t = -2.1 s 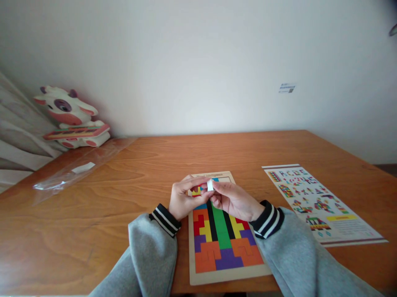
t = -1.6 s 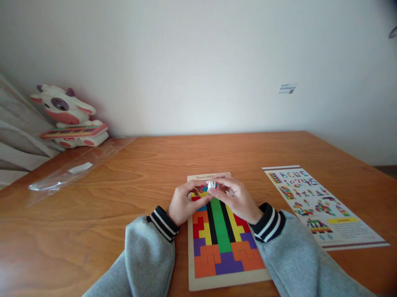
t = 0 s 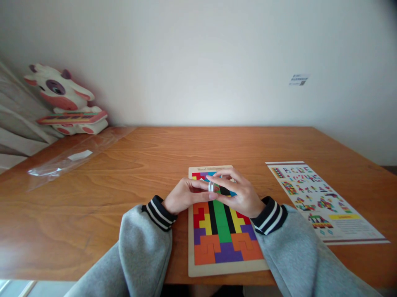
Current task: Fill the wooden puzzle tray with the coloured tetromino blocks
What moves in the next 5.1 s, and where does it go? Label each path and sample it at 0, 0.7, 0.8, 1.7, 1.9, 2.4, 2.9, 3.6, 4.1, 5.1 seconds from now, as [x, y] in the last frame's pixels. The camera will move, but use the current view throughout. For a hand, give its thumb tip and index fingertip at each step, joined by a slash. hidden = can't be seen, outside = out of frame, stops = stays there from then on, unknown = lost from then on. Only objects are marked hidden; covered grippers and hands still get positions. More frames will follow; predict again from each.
small white puzzle pieces: [211, 187] [210, 188] [207, 182] [206, 188] [205, 188] [206, 187] [206, 187] [205, 187] [205, 187] [201, 187]
left hand: [219, 198]/[220, 193] [215, 196]/[217, 193] [210, 187]/[211, 186] [207, 190]/[209, 187] [207, 190]/[209, 188] [206, 190]/[209, 187] [206, 190]/[208, 188] [206, 189]/[207, 189] [206, 190]/[207, 190] [201, 190]/[204, 187]
right hand: [213, 194]/[206, 179] [212, 197]/[204, 184] [211, 194]/[207, 172] [217, 183]/[213, 181] [215, 184]/[209, 181] [216, 180]/[209, 174] [231, 173]/[227, 171] [231, 170]/[228, 167] [227, 177]/[226, 177] [232, 172]/[226, 168]

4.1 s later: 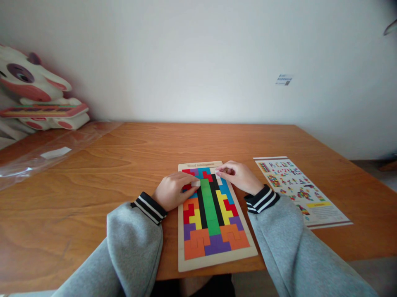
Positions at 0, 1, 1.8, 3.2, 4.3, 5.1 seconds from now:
wooden puzzle tray: [209, 207] [209, 207] [177, 223] stops
small white puzzle pieces: [195, 183] [191, 183] [170, 172] [183, 165] stops
set of coloured tetromino blocks: [209, 208] [209, 208] [177, 224] stops
left hand: [196, 185]/[198, 186] [192, 186]/[195, 183] [174, 176]/[175, 174] [187, 167]/[188, 168] stops
right hand: [217, 172]/[216, 172] [222, 168]/[216, 164] [201, 177]/[198, 174] [192, 174]/[198, 173] [193, 176]/[191, 171] [196, 182]/[190, 182]

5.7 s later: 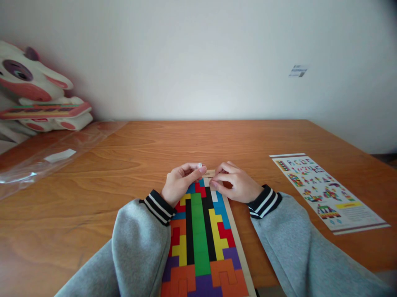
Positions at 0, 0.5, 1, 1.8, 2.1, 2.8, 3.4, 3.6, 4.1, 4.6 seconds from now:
small white puzzle pieces: [200, 165] [207, 172] [209, 174] [203, 170] [203, 170] [203, 169] [205, 172] [205, 173] [213, 172] [209, 180]
left hand: [207, 169]/[205, 169] [214, 177]/[215, 176] [213, 177]/[218, 178] [208, 171]/[209, 173] [207, 172]/[208, 174] [209, 171]/[208, 175] [210, 176]/[210, 175] [210, 176]/[211, 175] [207, 169]/[209, 173] [209, 171]/[209, 175]
right hand: [213, 182]/[213, 185] [210, 183]/[209, 173] [210, 180]/[213, 174] [213, 176]/[212, 176] [215, 177]/[213, 174] [213, 184]/[214, 184] [211, 180]/[208, 173] [211, 178]/[207, 172] [216, 169]/[213, 165] [212, 180]/[214, 181]

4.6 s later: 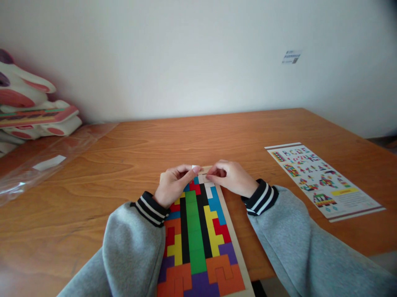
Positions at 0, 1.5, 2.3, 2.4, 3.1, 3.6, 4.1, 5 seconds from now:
left hand: [201, 168]/[202, 173] [200, 168]/[198, 167] [179, 154]/[181, 155] [178, 153]/[181, 155] [160, 149]/[164, 158] [147, 149]/[152, 160] [154, 148]/[157, 160] [210, 204]/[217, 189]
right hand: [207, 176]/[209, 177] [208, 174]/[209, 175] [206, 175]/[207, 169] [205, 179]/[206, 169] [206, 204]/[201, 170] [209, 195]/[204, 169] [213, 174]/[206, 171] [211, 171]/[207, 170]

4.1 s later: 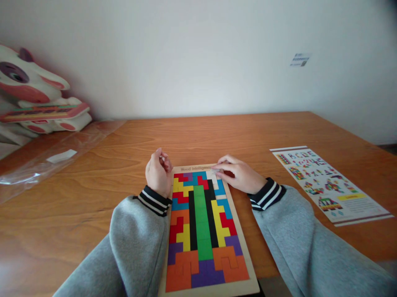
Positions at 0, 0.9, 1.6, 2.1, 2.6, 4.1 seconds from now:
left hand: [162, 146]/[164, 157] [215, 201]/[221, 187] [214, 197]/[219, 190] [215, 196]/[220, 187] [213, 193]/[219, 189] [211, 189]/[215, 183]

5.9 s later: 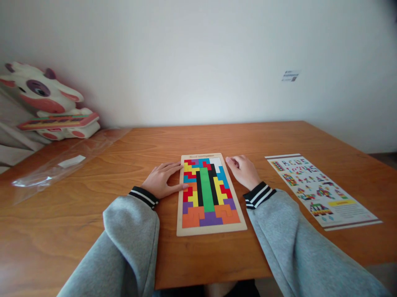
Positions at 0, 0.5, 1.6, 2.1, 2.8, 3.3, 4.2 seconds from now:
wooden puzzle tray: [207, 188] [209, 186] [155, 186] [144, 182] [135, 137] [241, 167] [227, 189]
set of coloured tetromino blocks: [207, 189] [209, 187] hidden [177, 181] [177, 181] [159, 184] [159, 182]
left hand: [186, 186]/[184, 166] [183, 200]/[183, 167] [79, 184]/[91, 187] [106, 201]/[111, 199] [96, 203]/[103, 203] [168, 225]/[165, 192] [187, 206]/[181, 182]
right hand: [226, 159]/[228, 165] [233, 161]/[232, 168] [127, 214]/[146, 187] [109, 228]/[130, 193] [155, 152]/[163, 148] [277, 173]/[266, 173] [236, 216]/[232, 190]

